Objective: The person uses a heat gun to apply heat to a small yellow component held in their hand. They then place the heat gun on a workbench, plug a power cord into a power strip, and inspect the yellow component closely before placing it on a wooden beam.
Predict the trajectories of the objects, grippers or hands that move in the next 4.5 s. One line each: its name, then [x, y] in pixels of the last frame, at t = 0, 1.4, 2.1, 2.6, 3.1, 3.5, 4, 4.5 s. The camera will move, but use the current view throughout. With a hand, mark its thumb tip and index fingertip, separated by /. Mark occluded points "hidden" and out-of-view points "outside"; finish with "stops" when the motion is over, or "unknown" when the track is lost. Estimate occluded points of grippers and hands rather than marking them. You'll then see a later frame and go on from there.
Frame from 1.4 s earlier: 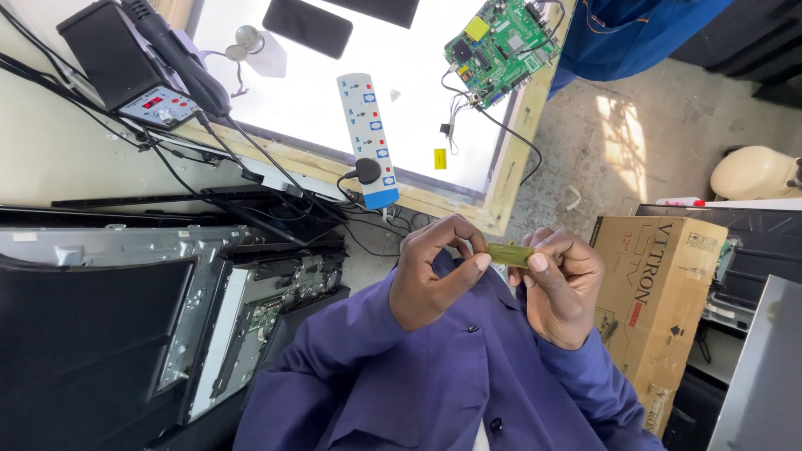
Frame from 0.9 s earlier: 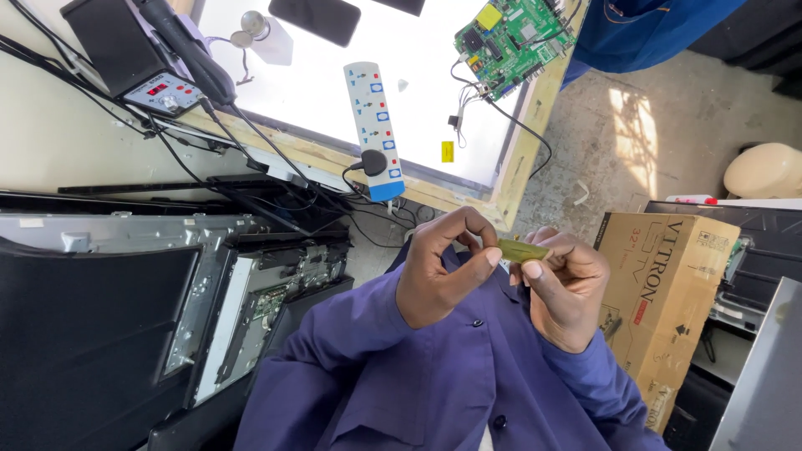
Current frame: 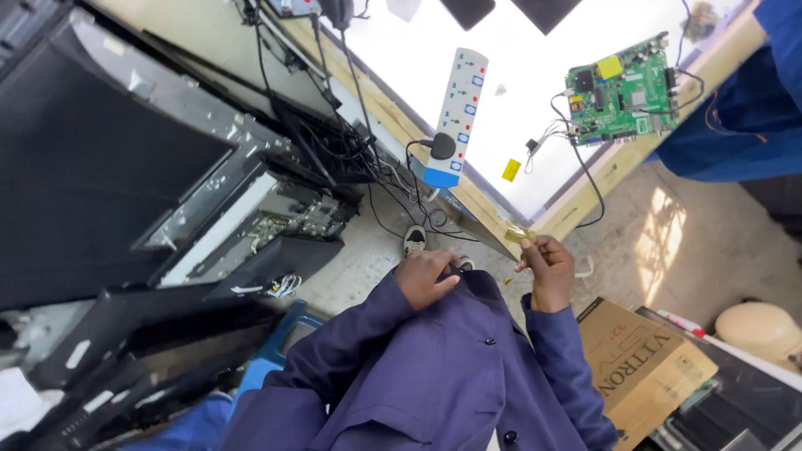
white and blue power strip: [456, 116] [448, 124] [404, 246] [426, 183] [408, 159] [382, 165] stops
yellow flexible film chip: [519, 234] [494, 192] [494, 192] hidden hidden hidden hidden hidden
small white plug adapter: hidden hidden hidden hidden hidden hidden [360, 137] [382, 140]
left hand: [457, 278]/[458, 263] [457, 185]/[427, 178] [434, 293]/[401, 289] [416, 296]/[414, 291] [410, 272]/[409, 267] [392, 261]/[392, 255] [393, 260]/[394, 255] [396, 265]/[398, 260]
right hand: [525, 241]/[526, 249] [498, 246]/[499, 235] [421, 271]/[418, 260] [442, 191]/[441, 185] [420, 166]/[417, 163] [393, 128]/[379, 117] [371, 135]/[356, 129] [385, 139]/[380, 137]

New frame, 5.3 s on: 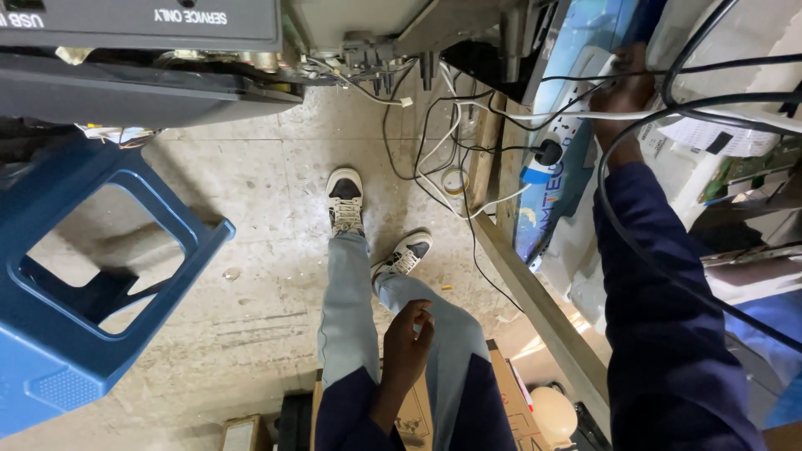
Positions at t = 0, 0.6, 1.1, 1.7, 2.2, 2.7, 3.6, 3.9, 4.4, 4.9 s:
white and blue power strip: [568, 115] [568, 115] [568, 115] [568, 115] [578, 119] [570, 137] [560, 125] [558, 123] [577, 128] [575, 144]
small white plug adapter: [606, 68] [601, 71] [607, 61] [621, 62] [627, 64] hidden hidden hidden hidden hidden
left hand: [429, 321]/[433, 303] [429, 322]/[434, 306] [432, 316]/[436, 300] [431, 313]/[436, 298] [433, 322]/[436, 310] [432, 333]/[436, 322] [431, 323]/[436, 313] [432, 324]/[437, 314] [436, 329]/[439, 318] [428, 342]/[432, 330]
right hand: [597, 73]/[615, 56] [591, 82]/[617, 56] [596, 63]/[616, 47] [609, 60]/[640, 46] [542, 158]/[553, 148] [456, 270]/[472, 243] [562, 99]/[588, 82] [564, 100]/[585, 85] [551, 147]/[552, 144] [446, 294]/[450, 276]

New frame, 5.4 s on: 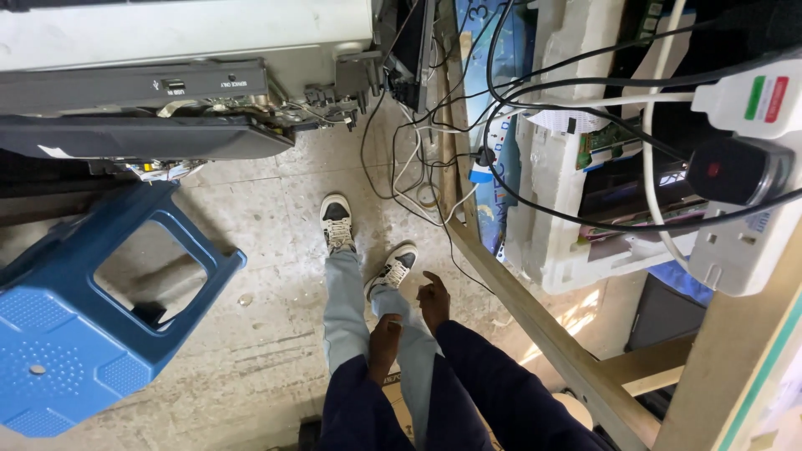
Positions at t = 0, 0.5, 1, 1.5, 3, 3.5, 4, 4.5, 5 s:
left hand: [400, 323]/[403, 315] [392, 335]/[396, 327] [463, 331]/[466, 329] outside/[683, 446] unknown
right hand: [422, 286]/[422, 273] [408, 305]/[407, 292] [466, 346]/[467, 325] [505, 441]/[503, 419] outside outside unknown

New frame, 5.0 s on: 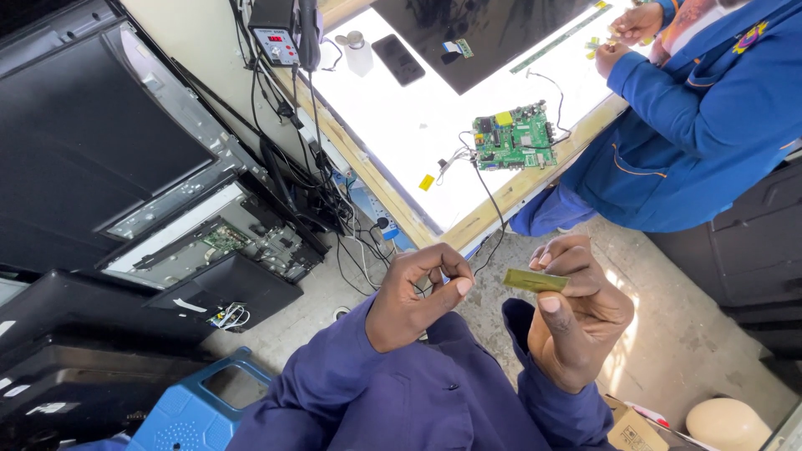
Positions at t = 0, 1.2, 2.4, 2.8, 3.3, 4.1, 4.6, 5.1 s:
yellow flexible film chip: [535, 281] [517, 279] [504, 279] [511, 278] [519, 273] stops
right hand: [541, 295]/[552, 310] [525, 292]/[529, 303] [526, 293]/[522, 297] [534, 291]/[531, 295] [541, 287]/[539, 297] stops

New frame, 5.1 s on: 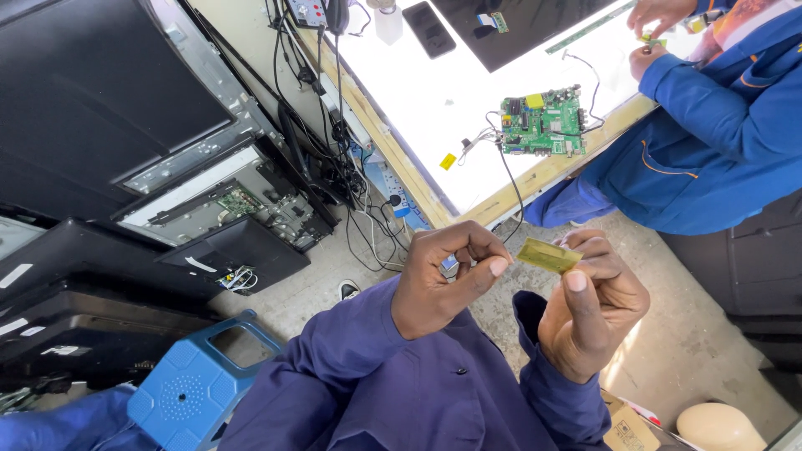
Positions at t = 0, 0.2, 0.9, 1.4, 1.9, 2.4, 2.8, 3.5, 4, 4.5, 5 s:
yellow flexible film chip: [549, 256] [547, 257] [536, 263] [532, 264] [528, 260] [523, 258] [525, 261] [510, 252] [438, 189] [449, 165] [449, 165]
left hand: [498, 266]/[509, 258] [498, 265]/[507, 258] [507, 265]/[511, 255] [507, 261]/[511, 257] [501, 258]/[505, 252] [496, 258]/[498, 254] [497, 259]/[500, 253] [484, 246]/[486, 248] [424, 171]/[424, 174] [420, 117]/[418, 113] [427, 135]/[435, 123]
right hand: [571, 273]/[567, 283] [569, 273]/[567, 283] [559, 280]/[553, 287] [557, 281]/[552, 287] [557, 280]/[549, 285] [556, 278]/[548, 281] [558, 279]/[550, 279] [530, 261]/[530, 272] [462, 202]/[458, 210] [453, 187]/[451, 195] [457, 187]/[453, 199]

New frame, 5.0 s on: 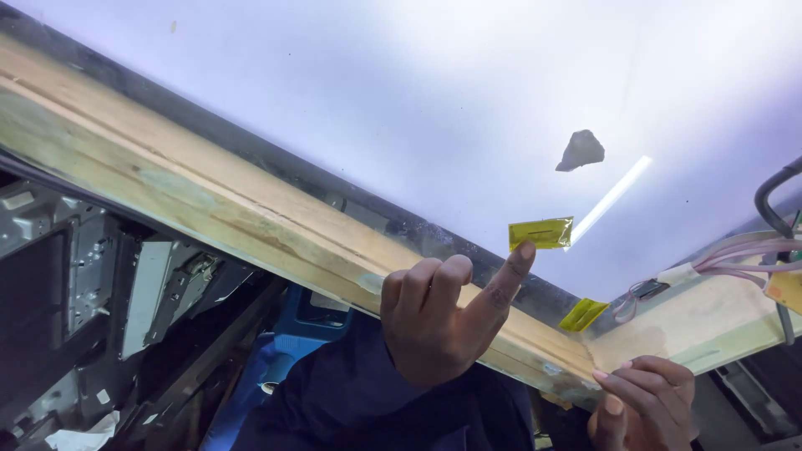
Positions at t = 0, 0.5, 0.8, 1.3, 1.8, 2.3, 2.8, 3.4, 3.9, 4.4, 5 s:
yellow flexible film chip: [540, 233] [539, 242] [536, 241] [544, 239] [516, 212] [522, 216] [489, 219] [478, 201] [488, 206] stops
left hand: [504, 262]/[526, 251] [506, 260]/[526, 256] [495, 261]/[523, 257] [531, 254]/[531, 233] [502, 261]/[487, 227] [524, 246]/[490, 232] [488, 252]/[472, 233] [454, 227]/[476, 237] [464, 238]/[487, 242] [490, 244]/[463, 217] [488, 241]/[466, 217]

